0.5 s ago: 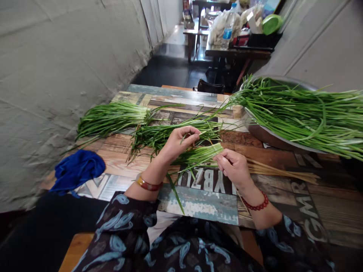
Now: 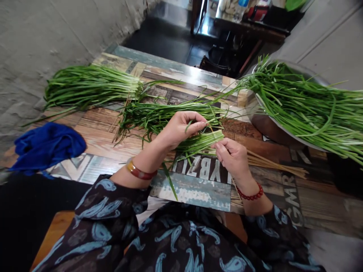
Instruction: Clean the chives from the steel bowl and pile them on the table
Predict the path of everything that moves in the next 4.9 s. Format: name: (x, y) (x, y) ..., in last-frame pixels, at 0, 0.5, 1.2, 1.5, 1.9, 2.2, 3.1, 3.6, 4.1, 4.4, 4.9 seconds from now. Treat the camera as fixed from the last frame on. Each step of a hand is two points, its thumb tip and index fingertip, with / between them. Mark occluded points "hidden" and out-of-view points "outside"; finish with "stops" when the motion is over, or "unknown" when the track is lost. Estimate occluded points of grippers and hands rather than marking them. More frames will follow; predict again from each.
left hand: (209, 125)/(206, 127) (210, 125)/(206, 127) (211, 125)/(205, 127) (211, 125)/(205, 127) (211, 126)/(205, 128) (213, 129)/(206, 133) (213, 133)/(206, 139) (215, 138)/(206, 142) stops
right hand: (215, 144)/(211, 149) (215, 145)/(210, 149) (215, 145)/(209, 150) (214, 145)/(209, 150) (214, 145)/(209, 150) (214, 145)/(209, 150) (214, 143)/(210, 148) (213, 142)/(214, 140) (214, 141)/(217, 137) stops

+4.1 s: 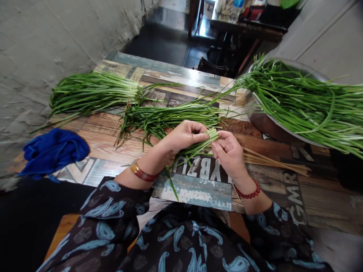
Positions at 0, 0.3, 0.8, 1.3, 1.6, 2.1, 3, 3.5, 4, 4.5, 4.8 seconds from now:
left hand: (213, 138)/(204, 142) (212, 138)/(204, 142) (212, 138)/(204, 143) (211, 134)/(206, 140) (207, 138)/(207, 139) (171, 99)/(169, 88) (196, 130)/(200, 130) (199, 129)/(201, 132) (204, 123)/(201, 124) (208, 127)/(207, 129) (207, 127)/(204, 129)
right hand: (211, 142)/(215, 137) (211, 142)/(215, 137) (211, 144)/(214, 135) (211, 141)/(215, 138) (211, 145)/(210, 154) (213, 149)/(213, 159) (210, 152)/(213, 162) (211, 151)/(212, 161) (214, 147)/(213, 155) (214, 144)/(211, 152) (214, 145)/(211, 152)

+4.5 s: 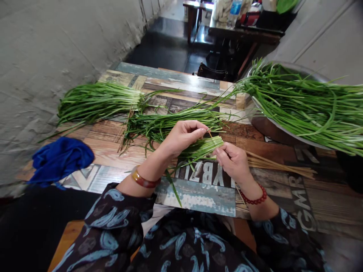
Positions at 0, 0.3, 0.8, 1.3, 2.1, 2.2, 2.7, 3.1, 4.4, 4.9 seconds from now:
left hand: (209, 132)/(208, 134) (208, 132)/(205, 135) (209, 132)/(204, 135) (209, 133)/(204, 136) (212, 140)/(212, 141) (213, 139)/(210, 145) (215, 140)/(203, 151) (215, 140)/(207, 150) (203, 139)/(203, 142) (206, 129)/(207, 129)

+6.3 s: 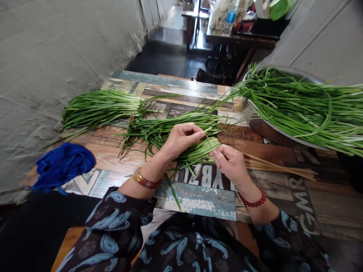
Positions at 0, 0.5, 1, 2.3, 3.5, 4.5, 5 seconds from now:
left hand: (207, 135)/(203, 138) (208, 136)/(203, 139) (209, 141)/(203, 145) (206, 138)/(210, 135) (203, 133)/(201, 134) (207, 137)/(204, 136) (206, 138)/(202, 140)
right hand: (213, 151)/(212, 159) (213, 151)/(212, 159) (213, 151)/(212, 159) (209, 158)/(211, 167) (211, 155)/(211, 164) (213, 150)/(213, 158) (212, 151)/(211, 160)

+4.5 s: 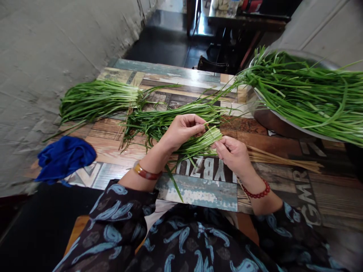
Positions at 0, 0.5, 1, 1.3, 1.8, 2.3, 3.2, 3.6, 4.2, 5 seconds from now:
small bunch of chives: (201, 144) (200, 145) (199, 146) (198, 145) (198, 145) (194, 153) (196, 152) (196, 148) (200, 143) (200, 143)
bamboo skewer: (216, 141) (215, 143) (214, 143) (213, 142) (213, 144) (209, 154) (210, 152) (211, 148) (215, 142) (215, 141)
left hand: (209, 128)/(205, 128) (208, 129)/(204, 132) (209, 134)/(202, 136) (211, 135)/(209, 137) (210, 132)/(205, 139) (198, 125)/(202, 124) (203, 133)/(203, 136) (203, 126)/(208, 121) (206, 124)/(206, 127) (206, 124)/(204, 129)
right hand: (215, 143)/(215, 151) (214, 144)/(213, 152) (213, 144)/(215, 154) (213, 143)/(214, 152) (212, 143)/(214, 153) (207, 157)/(212, 167) (209, 153)/(213, 163) (211, 151)/(215, 161) (215, 142)/(213, 150) (214, 142)/(212, 150)

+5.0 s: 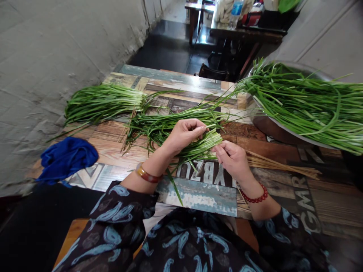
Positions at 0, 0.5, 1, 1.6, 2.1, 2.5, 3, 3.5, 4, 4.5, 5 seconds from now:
left hand: (208, 129)/(206, 134) (208, 130)/(206, 134) (209, 133)/(206, 137) (212, 135)/(211, 138) (210, 133)/(204, 141) (214, 133)/(209, 141) (215, 135)/(199, 144) (215, 141)/(210, 144) (215, 135)/(207, 144) (213, 133)/(206, 144) (215, 137)/(205, 147)

